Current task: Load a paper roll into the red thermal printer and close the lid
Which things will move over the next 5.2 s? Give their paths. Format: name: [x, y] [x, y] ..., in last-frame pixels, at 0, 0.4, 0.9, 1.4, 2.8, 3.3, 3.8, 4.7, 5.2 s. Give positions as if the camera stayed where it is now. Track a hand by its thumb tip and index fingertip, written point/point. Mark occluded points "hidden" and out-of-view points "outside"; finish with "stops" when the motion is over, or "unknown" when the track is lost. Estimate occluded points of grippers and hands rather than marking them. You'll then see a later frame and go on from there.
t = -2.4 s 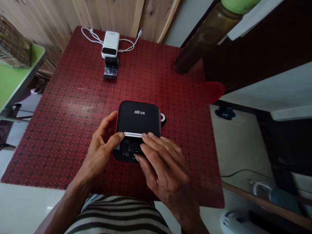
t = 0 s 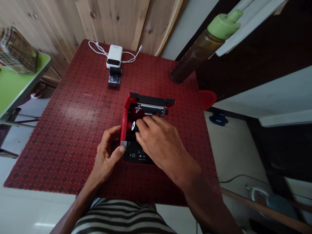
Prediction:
red and black thermal printer: [141, 130] [143, 131] [141, 131] [142, 131] [143, 131] [143, 130] [146, 136] [144, 133] [143, 135]
black paper roll with white core: [137, 126] [187, 152] [165, 149] stops
black paper roll with white core: [164, 124] [164, 124] [164, 124] [164, 124] [138, 127] stops
left hand: [126, 143]/[123, 128] [124, 142]/[123, 128] [122, 142]/[121, 126] [124, 143]/[122, 127] [125, 143]/[123, 128] [124, 142]/[121, 128] [137, 99]/[137, 107] [133, 133]/[128, 119] [126, 141]/[123, 125]
right hand: [142, 129]/[138, 130] [179, 154]/[178, 145] [161, 153]/[156, 141] [166, 131]/[163, 120] [144, 126]/[136, 131] [145, 137]/[133, 144] [153, 147]/[140, 148] [148, 152]/[143, 149] [155, 164]/[169, 148]

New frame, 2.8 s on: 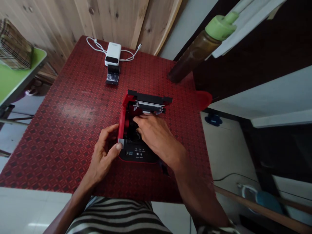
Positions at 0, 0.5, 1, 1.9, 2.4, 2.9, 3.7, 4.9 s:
black paper roll with white core: [135, 125] [135, 127] [135, 127] [135, 127] [135, 127] [135, 127] [135, 127] [172, 115]
left hand: [122, 141]/[120, 126] [121, 140]/[118, 126] [134, 96]/[134, 104] [130, 131]/[125, 117] [123, 139]/[120, 123] [123, 137]/[120, 122] [122, 140]/[120, 124] [126, 147]/[121, 124]
right hand: [141, 124]/[133, 129] [142, 135]/[130, 142] [150, 145]/[137, 145] [144, 149]/[139, 146] [151, 161]/[165, 145] [145, 161]/[168, 139] [158, 139]/[152, 132] [167, 118]/[168, 113]

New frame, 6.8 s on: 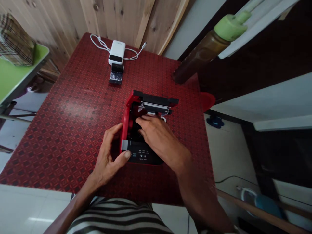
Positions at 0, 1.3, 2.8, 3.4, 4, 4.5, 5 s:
black paper roll with white core: [138, 127] hidden hidden [142, 130] [136, 127] [143, 127] [175, 154]
left hand: [129, 149]/[123, 125] [133, 132]/[125, 114] [128, 142]/[125, 123] [126, 142]/[124, 122] [125, 146]/[123, 124] stops
right hand: [141, 125]/[134, 128] [152, 152]/[148, 153] [146, 160]/[161, 142] [150, 164]/[162, 143] [139, 127]/[135, 129] [148, 128]/[142, 129] [171, 156]/[170, 148]

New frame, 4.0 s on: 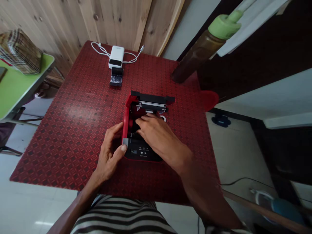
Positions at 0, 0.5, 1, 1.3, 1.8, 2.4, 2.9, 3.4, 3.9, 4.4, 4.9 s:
black paper roll with white core: [137, 126] [142, 125] [176, 152] [163, 148] [164, 142] stops
black paper roll with white core: [163, 119] [163, 119] [163, 119] [163, 119] [163, 119] [177, 116] [144, 127] [137, 124] [143, 126] stops
left hand: [125, 144]/[124, 124] [125, 143]/[123, 123] [125, 142]/[123, 123] [124, 142]/[123, 123] [124, 142]/[123, 123] [126, 142]/[124, 123] [126, 143]/[124, 124] [126, 142]/[123, 125] [123, 138]/[123, 123] [136, 91]/[136, 102] [134, 130]/[128, 114]
right hand: [140, 126]/[136, 129] [147, 126]/[142, 128] [172, 154]/[170, 145] [161, 150]/[156, 141] [170, 150]/[167, 140] [172, 119]/[171, 111] [149, 130]/[143, 130] [142, 124]/[134, 127] [144, 135]/[140, 142] [155, 142]/[147, 141] [151, 144]/[144, 142]

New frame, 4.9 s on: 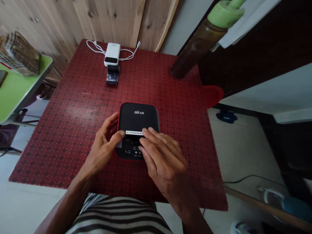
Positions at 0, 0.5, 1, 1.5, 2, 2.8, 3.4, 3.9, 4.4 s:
red and black thermal printer: [138, 130] [138, 130] [139, 131] [140, 126] [141, 121] stops
black paper roll with white core: [136, 125] [136, 125] [136, 125] [136, 125] [136, 125] [135, 118] [183, 107] [161, 116] [160, 117]
left hand: [127, 129]/[122, 113] [124, 130]/[121, 115] [122, 135]/[120, 122] [122, 130]/[123, 118] [124, 131]/[122, 119] [121, 136]/[121, 119] stops
right hand: [144, 143]/[137, 141] [143, 148]/[138, 138] [142, 154]/[165, 134] [142, 149]/[167, 129] [144, 151]/[169, 127] [136, 118]/[131, 118] [176, 109]/[180, 105] [158, 120]/[157, 114] [159, 122]/[159, 113]

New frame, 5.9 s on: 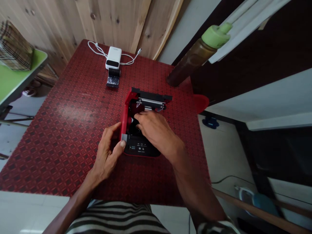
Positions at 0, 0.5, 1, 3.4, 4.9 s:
black paper roll with white core: [136, 123] [138, 124] [138, 124] [138, 124] [159, 149]
left hand: [124, 139]/[122, 124] [125, 138]/[123, 124] [129, 87]/[131, 94] unknown
right hand: [140, 122]/[135, 125] [145, 130]/[131, 133] [151, 133]/[144, 138] [166, 151]/[169, 137] [161, 152]/[154, 142]

